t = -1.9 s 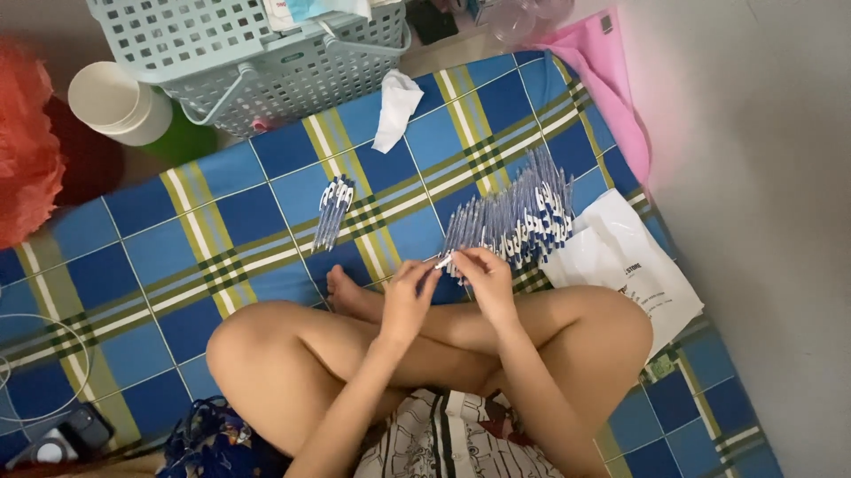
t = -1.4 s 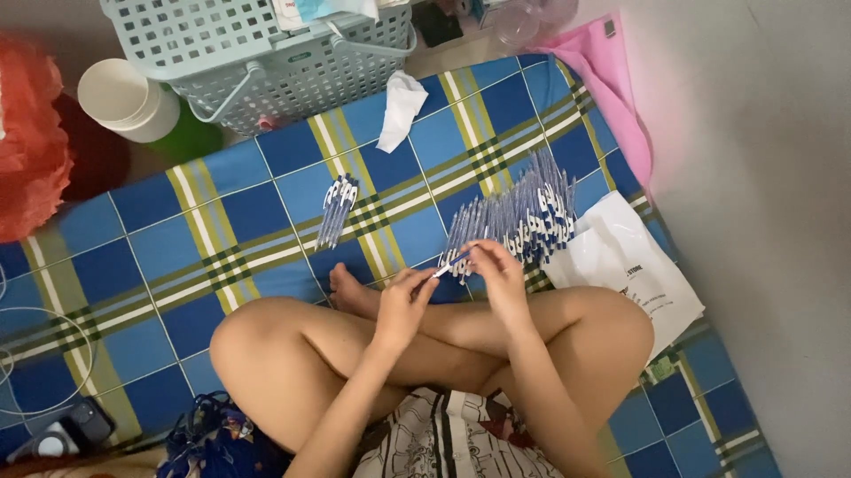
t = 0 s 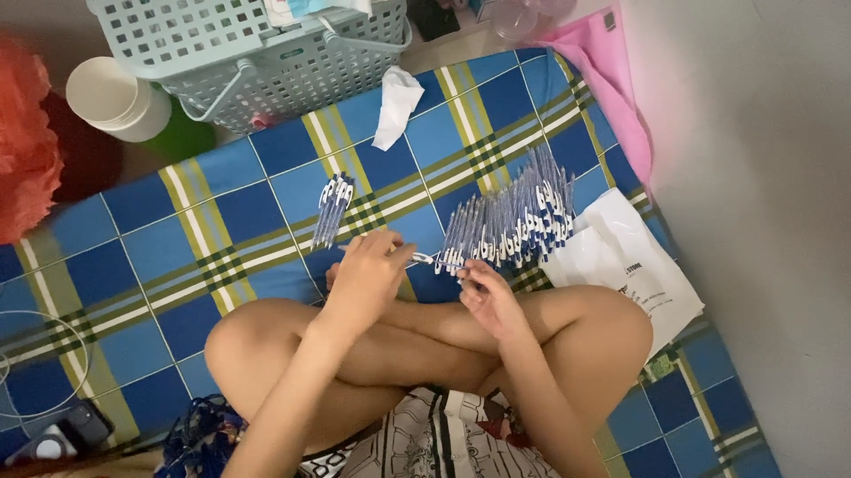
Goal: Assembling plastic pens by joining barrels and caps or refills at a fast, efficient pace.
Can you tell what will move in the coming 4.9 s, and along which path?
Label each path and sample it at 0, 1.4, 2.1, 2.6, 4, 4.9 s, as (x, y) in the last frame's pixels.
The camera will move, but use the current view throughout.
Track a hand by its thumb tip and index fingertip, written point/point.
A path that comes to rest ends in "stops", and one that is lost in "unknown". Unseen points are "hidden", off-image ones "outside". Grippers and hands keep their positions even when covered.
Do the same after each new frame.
blue and white pen: (418, 258) (439, 276) (450, 284) (449, 280) (444, 297) (459, 269)
left hand: (404, 258)/(412, 252) (428, 287)/(435, 275) (442, 298)/(449, 284) (441, 295)/(448, 283) (433, 294)/(434, 297) (348, 216)/(338, 215)
right hand: (470, 273)/(467, 263) (454, 264)/(461, 261) (478, 257)/(464, 254) (464, 266)/(450, 259) (448, 309)/(448, 297) (457, 278)/(466, 287)

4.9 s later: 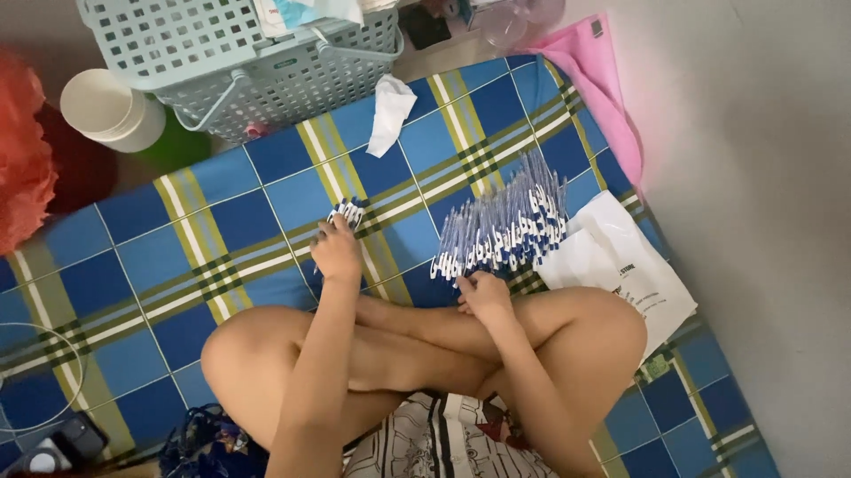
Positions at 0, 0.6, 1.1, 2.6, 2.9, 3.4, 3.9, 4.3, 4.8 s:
blue and white pen: (338, 226) (346, 223) (449, 268) (442, 273) (448, 275) (429, 265) (435, 275) (433, 275) (440, 280)
left hand: (343, 221)/(334, 221) (359, 231)/(353, 230) (437, 289)/(447, 260) (435, 286)/(439, 271) (431, 272)/(435, 272) (414, 260)/(421, 260) (426, 280)/(433, 269) (424, 284)/(428, 269) (431, 288)/(436, 276)
right hand: (452, 281)/(462, 291) (457, 281)/(456, 283) (471, 249)/(473, 251) (487, 251)/(475, 253) (459, 268)/(445, 272) (482, 270)/(477, 266) (492, 261)/(485, 266) (499, 255)/(493, 262) (488, 260)/(483, 263)

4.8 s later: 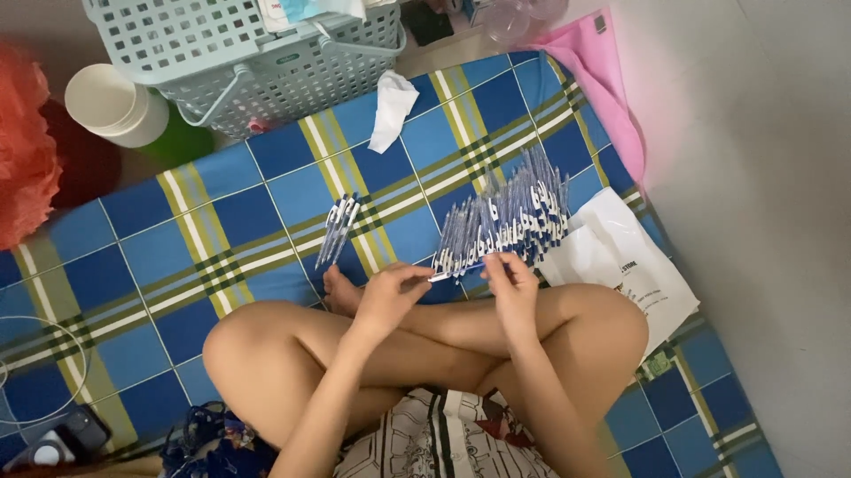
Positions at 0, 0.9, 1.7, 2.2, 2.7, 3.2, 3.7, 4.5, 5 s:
blue and white pen: (440, 276) (449, 279) (442, 311) (448, 275) (457, 268) hidden hidden hidden hidden
blue and white pen: (327, 232) (327, 232) (327, 232) (327, 232) (331, 228) (412, 257) (443, 282) (433, 273) (412, 266)
left hand: (431, 285)/(436, 273) (441, 291)/(446, 276) (425, 309)/(436, 311) (398, 246)/(396, 232) (339, 229)/(324, 218) (418, 265)/(417, 251) (437, 293)/(440, 281) (416, 266)/(419, 274) (398, 263)/(406, 262)
right hand: (489, 257)/(484, 260) (472, 263)/(455, 262) (452, 310)/(447, 306) (447, 303)/(452, 297) (455, 277)/(470, 285) (458, 263)/(456, 261) (468, 260)/(458, 253) (452, 278)/(443, 274) (481, 270)/(475, 264)

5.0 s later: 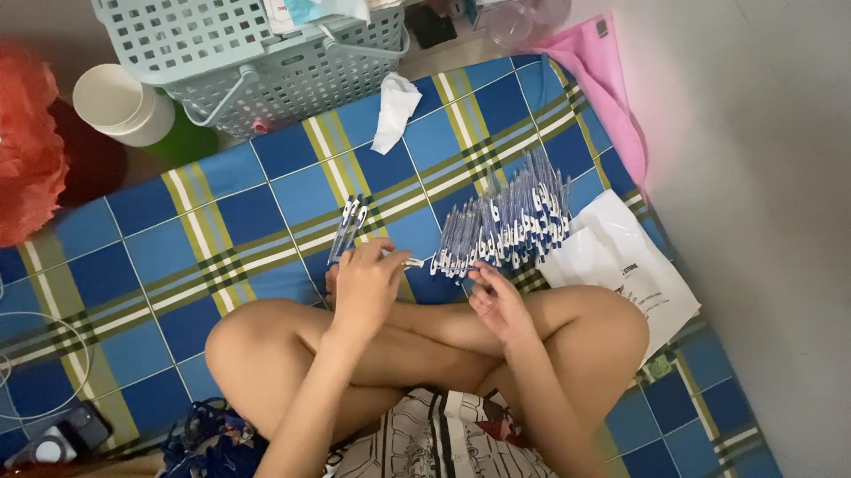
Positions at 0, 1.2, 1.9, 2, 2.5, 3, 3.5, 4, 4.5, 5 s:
blue and white pen: (414, 263) (430, 276) (440, 282) (446, 286) (445, 282) (445, 298) (461, 272) hidden hidden hidden
blue and white pen: (342, 227) (342, 227) (342, 227) (342, 227) (342, 227) (342, 227) (344, 227) (346, 226) (429, 261) (443, 278)
left hand: (400, 261)/(408, 259) (420, 281)/(424, 274) (435, 292)/(439, 281) (442, 297)/(444, 284) (439, 295)/(443, 282) (436, 298)/(439, 298) (381, 228)/(385, 216) (350, 231)/(342, 217) (427, 272)/(433, 258) (440, 289)/(445, 274)
right hand: (482, 269)/(476, 263) (488, 252)/(484, 259) (482, 254)/(465, 250) (481, 255)/(464, 251) (469, 267)/(452, 263) (454, 293)/(450, 316) (464, 279)/(470, 272) (452, 268)/(470, 281) (459, 256)/(457, 256) (477, 253)/(465, 251)

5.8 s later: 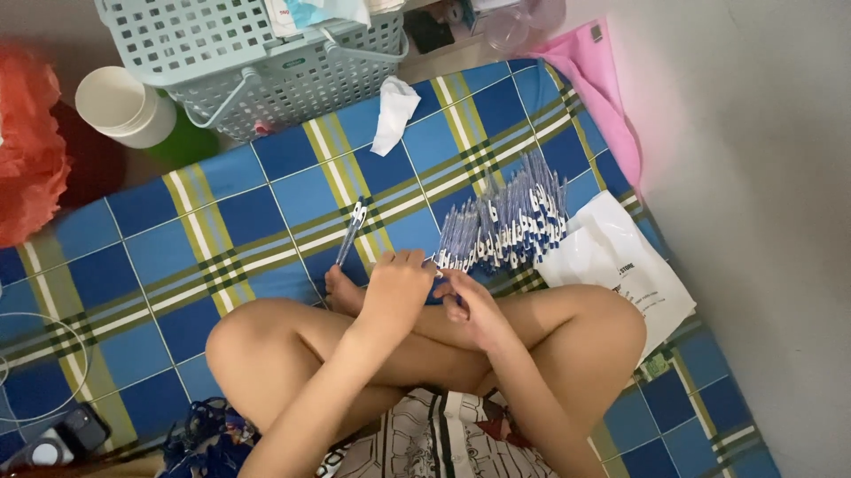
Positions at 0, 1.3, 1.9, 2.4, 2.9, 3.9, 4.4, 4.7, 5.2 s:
blue and white pen: (433, 268) (429, 267) (430, 272) (431, 274) (435, 277) (443, 282) (459, 274) hidden hidden
blue and white pen: (348, 234) (348, 234) (348, 234) (348, 234) (348, 234) (348, 234) (348, 234) (354, 223) (366, 216)
left hand: (419, 271)/(424, 276) (420, 278)/(423, 264) (419, 281)/(424, 271) (421, 283)/(428, 273) (427, 286)/(432, 277) (437, 289)/(447, 281) (433, 259)/(441, 239) (355, 234)/(344, 220) (369, 226)/(365, 216)
right hand: (453, 274)/(439, 270) (493, 256)/(490, 261) (486, 255)/(483, 261) (486, 255)/(485, 257) (476, 265)/(453, 261) (454, 282)/(447, 279) (458, 301)/(463, 298) (472, 274)/(482, 275) (477, 262)/(489, 266)

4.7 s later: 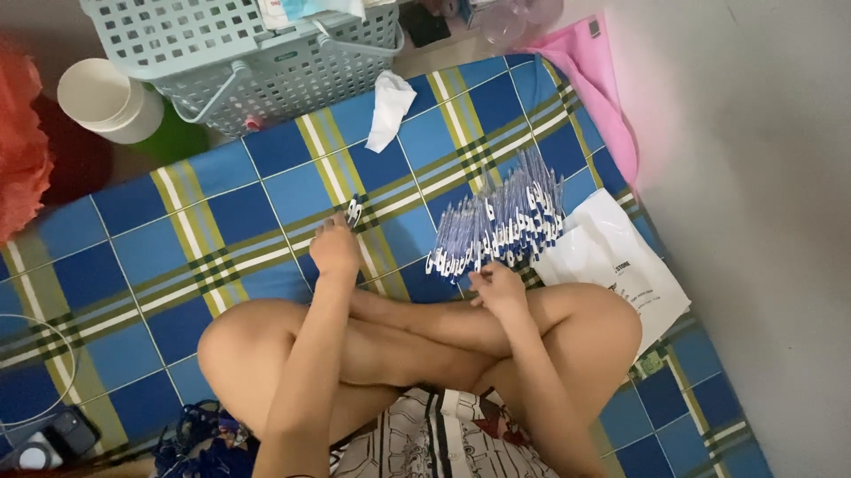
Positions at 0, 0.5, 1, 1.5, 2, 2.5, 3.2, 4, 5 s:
blue and white pen: (347, 222) (360, 216) (438, 269) (440, 275) (453, 276) (436, 276) (424, 263) (429, 276) (441, 286)
left hand: (348, 233)/(338, 219) (363, 225)/(359, 215) (437, 285)/(438, 263) (438, 286)/(440, 276) (441, 287)/(449, 288) (421, 280)/(423, 278) (407, 264)/(408, 265) (415, 279)/(421, 274) (438, 290)/(445, 281)
right hand: (467, 273)/(478, 275) (473, 262)/(485, 265) (453, 258)/(455, 261) (456, 260)/(455, 258) (476, 248)/(467, 246) (472, 254)/(459, 255) (472, 271)/(470, 266) (489, 250)/(482, 262) (476, 256)/(460, 251)

